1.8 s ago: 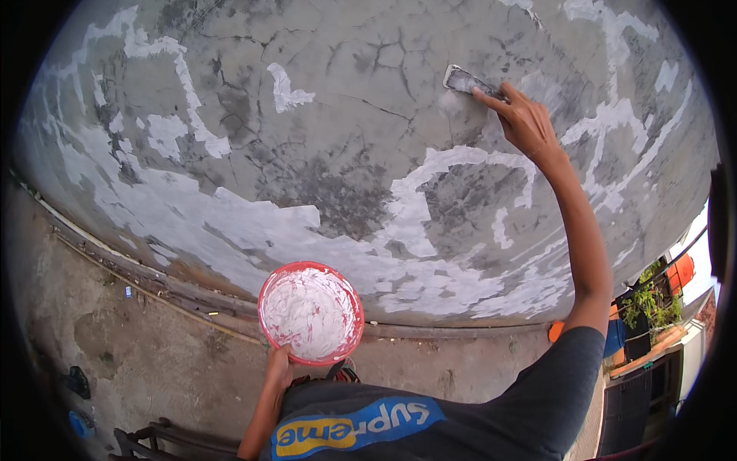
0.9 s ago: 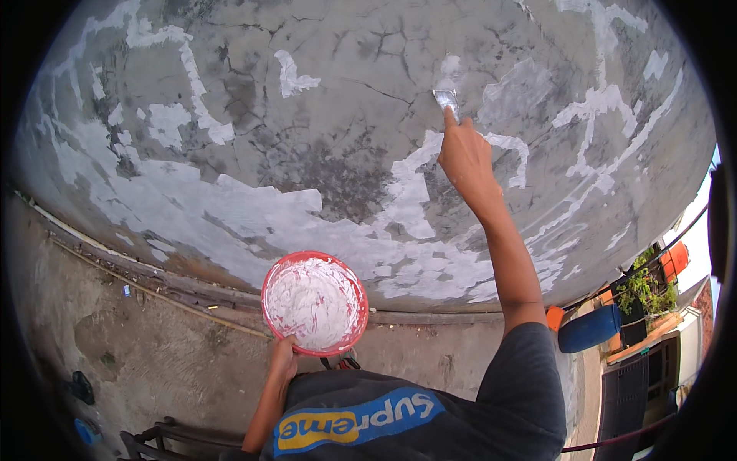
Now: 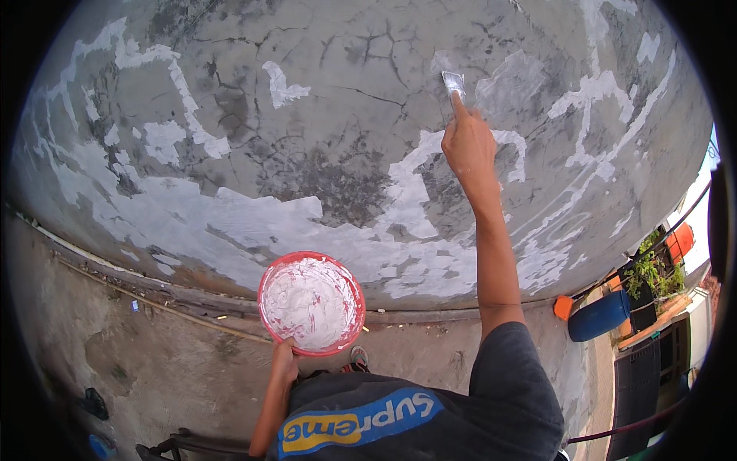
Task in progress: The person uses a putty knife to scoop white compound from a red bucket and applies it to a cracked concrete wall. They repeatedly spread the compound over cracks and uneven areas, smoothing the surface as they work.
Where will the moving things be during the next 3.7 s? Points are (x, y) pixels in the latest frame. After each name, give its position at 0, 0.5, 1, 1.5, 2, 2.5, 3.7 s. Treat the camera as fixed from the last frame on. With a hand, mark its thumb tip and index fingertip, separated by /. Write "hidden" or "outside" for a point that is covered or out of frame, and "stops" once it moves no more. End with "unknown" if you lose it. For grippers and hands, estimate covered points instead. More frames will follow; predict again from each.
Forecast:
red bucket of white compound: (311, 304) (311, 309) (317, 310) stops
metal putty knife with yellow handle: (456, 91) (451, 117) (456, 128) (447, 134) (457, 127) (449, 131) (465, 136)
left hand: (295, 344)/(294, 327) (295, 347)/(291, 330) (300, 347)/(296, 330) (301, 347)/(298, 330) (304, 348)/(303, 333) (310, 348)/(308, 334) (306, 353)/(302, 337)
right hand: (454, 127)/(457, 97) (459, 147)/(452, 121) (464, 158)/(458, 134) (456, 164)/(449, 139) (484, 146)/(461, 130) (473, 148)/(452, 134) (484, 156)/(467, 141)

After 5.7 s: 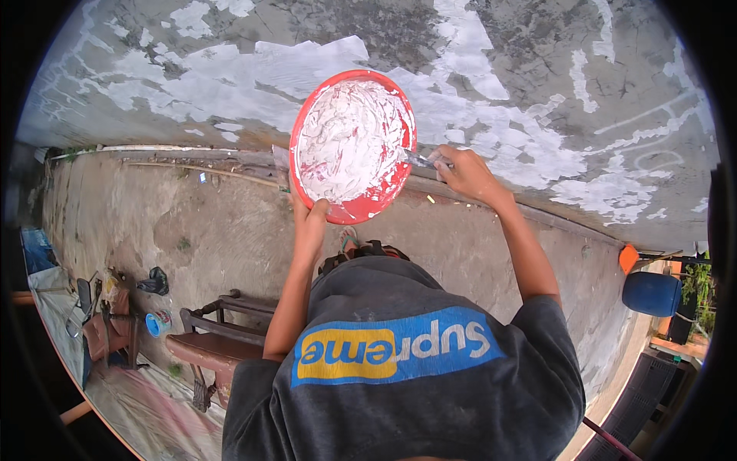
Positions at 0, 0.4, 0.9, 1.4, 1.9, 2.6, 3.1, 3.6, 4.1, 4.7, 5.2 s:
red bucket of white compound: (352, 146) (392, 153) (393, 160) (397, 175) (349, 146) (250, 137) (262, 142) (262, 141) (271, 141) stops
metal putty knife with yellow handle: (424, 161) (407, 179) (410, 200) (386, 205) (359, 148) outside outside outside outside outside outside
left hand: (323, 203)/(303, 171) (359, 209)/(332, 167) (364, 220)/(339, 183) (366, 218)/(360, 192) (313, 183)/(318, 165) (223, 165)/(235, 156) (233, 166)/(243, 159) (234, 166)/(245, 157) (240, 165)/(251, 156) stops
right hand: (438, 163)/(432, 155) (419, 192)/(410, 181) (419, 200)/(413, 197) (395, 207)/(388, 198) (370, 148)/(359, 141) outside outside outside outside outside outside

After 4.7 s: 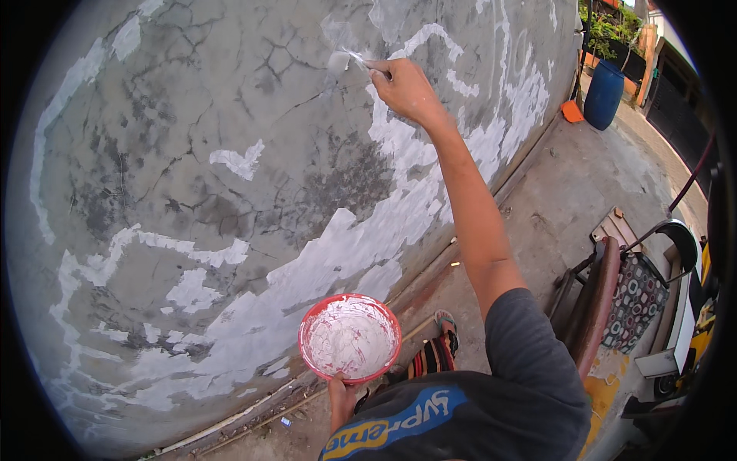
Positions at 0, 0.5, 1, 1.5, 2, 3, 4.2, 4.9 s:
red bucket of white compound: (349, 339) (349, 343) (356, 343) (353, 339) (356, 339) (361, 338) (366, 332) (369, 333)
metal putty knife with yellow handle: (363, 62) (339, 98) (347, 85) (359, 75) (351, 95) (365, 96) (362, 102) (362, 113)
right hand: (374, 77)/(366, 66) (342, 119)/(339, 101) (349, 106)/(352, 86) (362, 95)/(360, 80) (351, 123)/(352, 99) (370, 122)/(366, 102) (361, 126)/(361, 106) (371, 127)/(366, 110)

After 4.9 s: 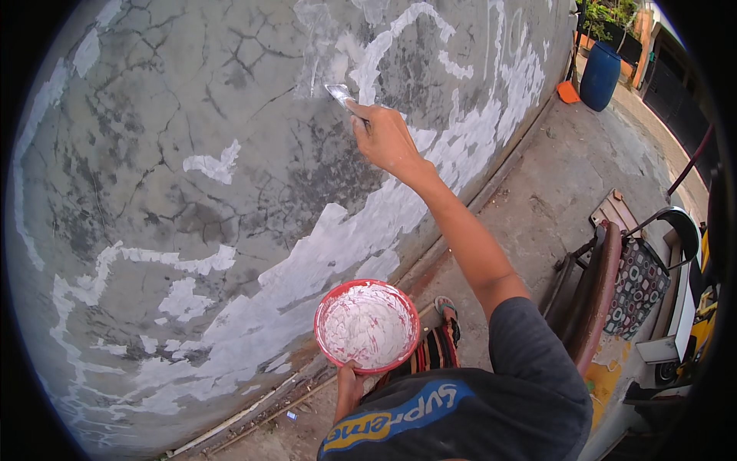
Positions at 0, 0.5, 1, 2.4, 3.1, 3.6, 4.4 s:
metal putty knife with yellow handle: (346, 100) (354, 105) (350, 99) (309, 113) (338, 93) (346, 61) (364, 112)
right hand: (356, 115)/(351, 97) (363, 122)/(360, 103) (360, 112)/(357, 98) (323, 124)/(319, 104) (342, 117)/(341, 104) (347, 82)/(350, 67) (389, 136)/(369, 115)

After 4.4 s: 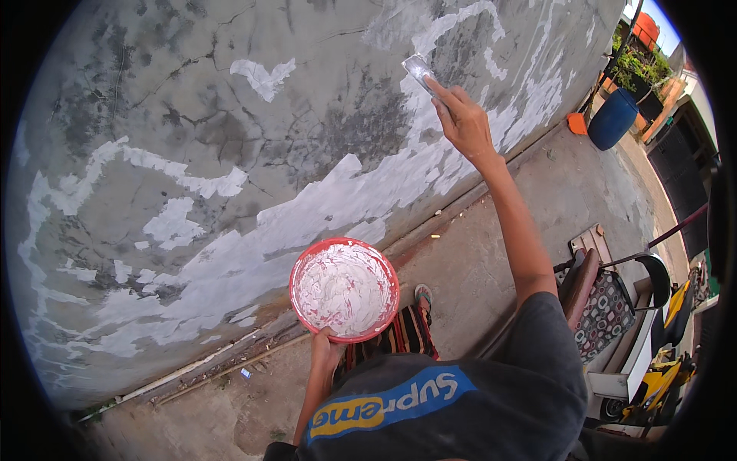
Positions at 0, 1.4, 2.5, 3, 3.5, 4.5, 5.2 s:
red bucket of white compound: (344, 290) (395, 276) (332, 286) (300, 300) (294, 299) (308, 307) (316, 307)
metal putty knife with yellow handle: (424, 76) (455, 38) (386, 281) (382, 300) (375, 300) (375, 287) (355, 325)
left hand: (335, 332)/(331, 314) (405, 316)/(392, 303) (335, 338)/(323, 320) (303, 351)/(290, 333) (298, 352)/(281, 336) (306, 359)/(289, 339) (311, 354)/(295, 336)
right hand: (438, 105)/(429, 80) (481, 56)/(456, 37) (401, 288)/(383, 276) (408, 305)/(383, 302) (378, 293)/(387, 304) (385, 284)/(388, 281) (366, 325)/(367, 327)

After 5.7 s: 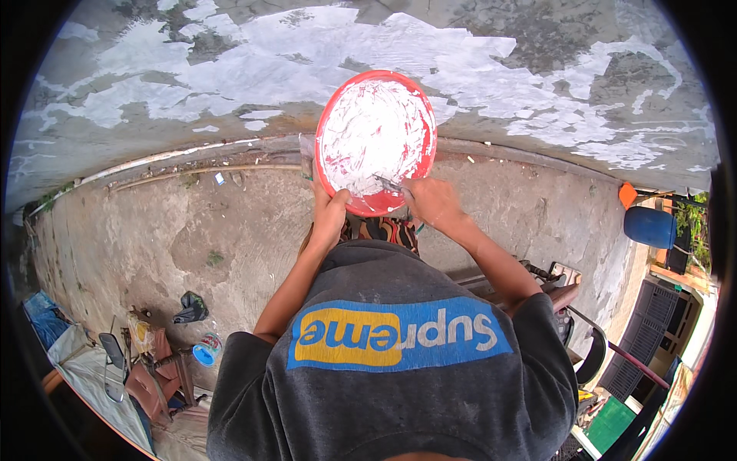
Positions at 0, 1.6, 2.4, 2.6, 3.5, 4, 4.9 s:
red bucket of white compound: (375, 143) (375, 157) (315, 169) (294, 176) (249, 215) (242, 186) (245, 176)
metal putty knife with yellow handle: (396, 188) (368, 182) (489, 136) (533, 128) (603, 2) (627, 15) (614, 3)
left hand: (344, 194)/(329, 164) (340, 211)/(330, 182) (298, 205)/(300, 191) (291, 217)/(295, 201) (268, 198)/(268, 187) (271, 179)/(272, 169) (274, 166)/(276, 158)
right hand: (408, 192)/(409, 189) (378, 185)/(375, 194) (497, 151)/(483, 133) (544, 139)/(534, 121) (587, 11)/(608, 8) (620, 31)/(627, 20) (602, 23)/(612, 10)

